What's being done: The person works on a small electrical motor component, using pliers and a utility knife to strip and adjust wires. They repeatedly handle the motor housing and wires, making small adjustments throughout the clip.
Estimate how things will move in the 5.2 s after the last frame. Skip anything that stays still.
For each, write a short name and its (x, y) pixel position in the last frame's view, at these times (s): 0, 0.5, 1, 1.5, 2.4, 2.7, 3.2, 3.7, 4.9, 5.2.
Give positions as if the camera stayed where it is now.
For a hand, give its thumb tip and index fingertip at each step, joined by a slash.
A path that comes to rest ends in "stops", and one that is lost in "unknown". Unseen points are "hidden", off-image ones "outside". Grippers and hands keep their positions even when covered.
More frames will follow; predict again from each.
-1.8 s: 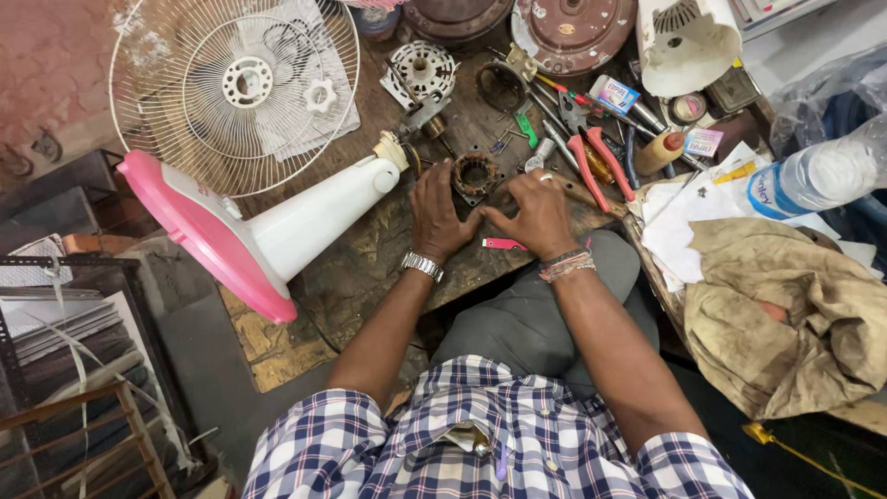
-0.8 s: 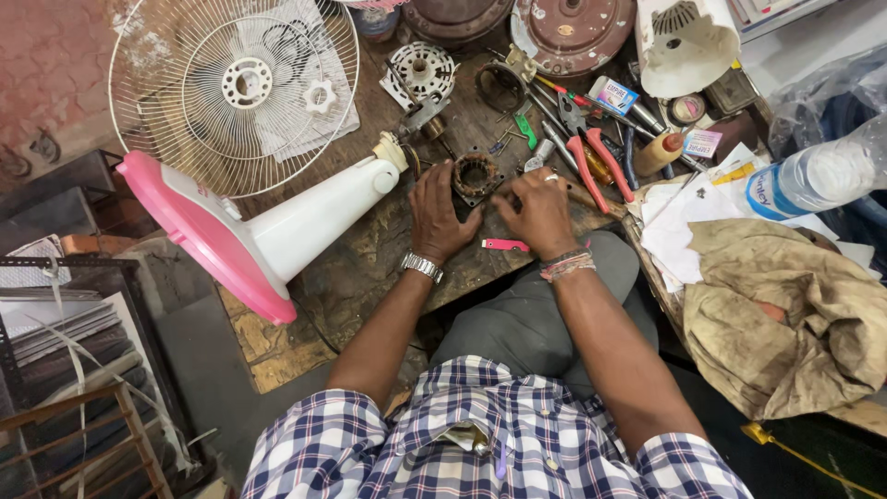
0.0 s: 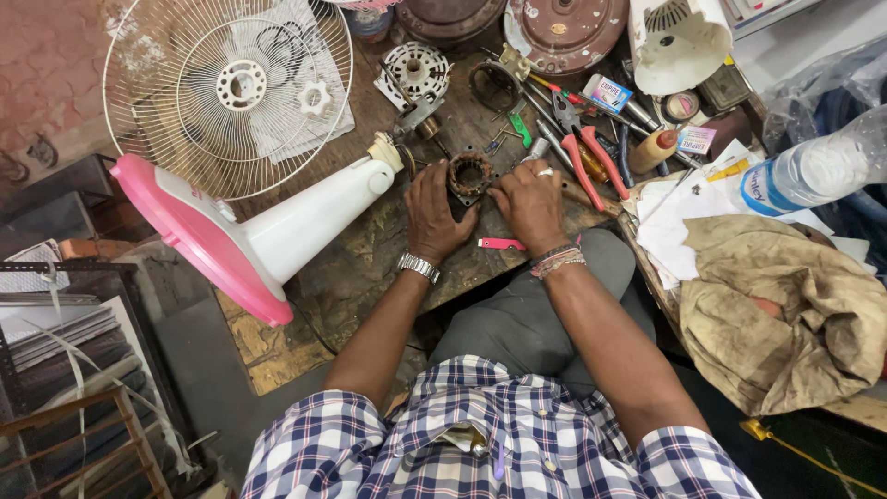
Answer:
square metal motor stator with copper windings: (470, 176) (470, 175) (475, 181) (479, 187) (480, 187) (487, 188) (492, 189) (492, 188) (583, 169) (581, 169)
left hand: (473, 208)/(444, 160) (473, 208)/(445, 160) (471, 212)/(448, 164) (469, 216)/(455, 168) (470, 212)/(451, 164) (477, 217)/(461, 175) (477, 227)/(473, 195) (469, 218)/(457, 177) (460, 210)/(454, 175) (461, 214)/(463, 189)
right hand: (491, 194)/(501, 187) (486, 193)/(489, 184) (503, 175)/(503, 165) (497, 181)/(503, 173) (502, 186)/(508, 175) (508, 187)/(514, 178) (487, 220)/(517, 146) (488, 219)/(505, 158) (629, 148)/(546, 141) (626, 147)/(542, 140)

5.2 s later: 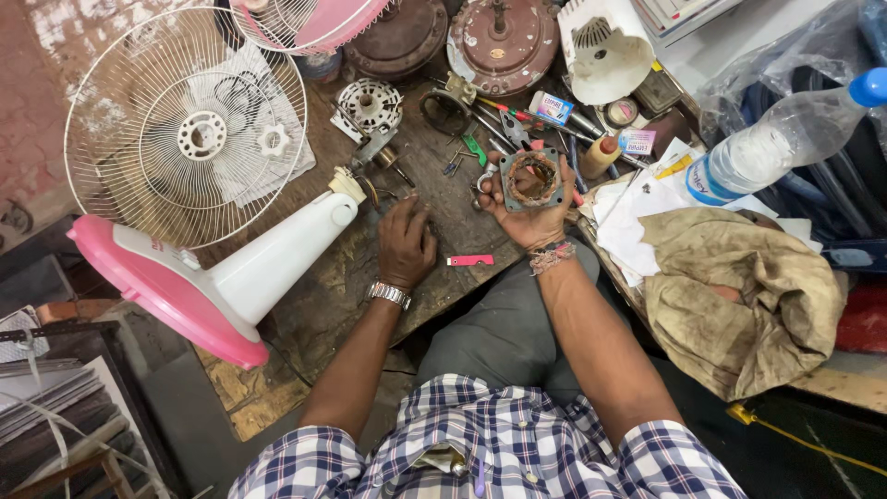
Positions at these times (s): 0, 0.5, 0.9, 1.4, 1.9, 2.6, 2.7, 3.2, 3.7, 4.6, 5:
square metal motor stator with copper windings: (532, 180) (527, 179) (522, 178) (498, 175) (491, 168) (495, 166) (496, 163) (538, 163) (524, 160) (457, 198) (448, 201)
left hand: (426, 233)/(425, 209) (430, 227)/(426, 218) (434, 227)/(425, 226) (434, 226)/(425, 225) (432, 228)/(425, 222) (432, 228)/(425, 220) (433, 227)/(426, 220) (432, 229)/(425, 220) (432, 229)/(425, 222) (410, 222)/(406, 199) (406, 229)/(405, 197)
right hand: (571, 155)/(493, 156) (565, 155)/(488, 157) (562, 154)/(489, 157) (538, 154)/(493, 155) (519, 166)/(497, 160) (522, 166)/(493, 157) (535, 157)/(490, 156) (571, 158)/(504, 155) (565, 157)/(504, 164) (442, 229)/(470, 163) (440, 232)/(453, 170)

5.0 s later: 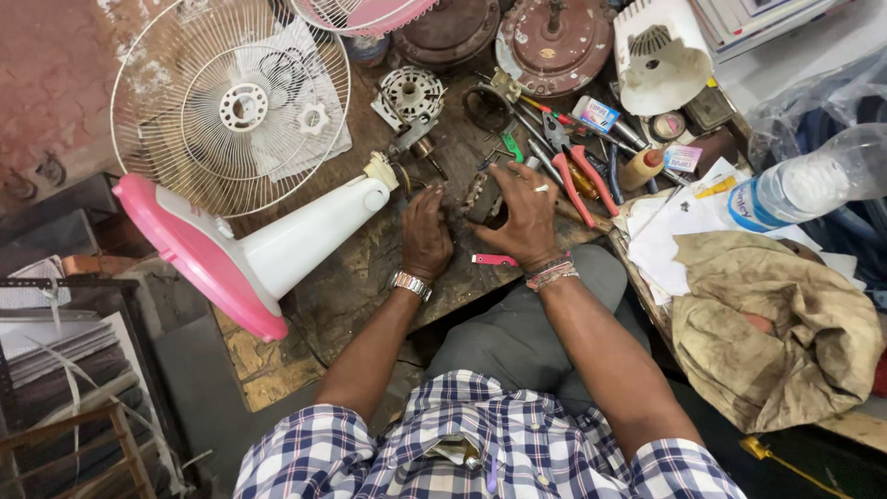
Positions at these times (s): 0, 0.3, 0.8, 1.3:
left hand: (437, 220)/(439, 189) (439, 217)/(439, 188) (457, 217)/(448, 193) (464, 219)/(445, 191)
right hand: (472, 227)/(492, 165) (466, 228)/(488, 164) (472, 230)/(491, 165) (519, 197)/(535, 172)

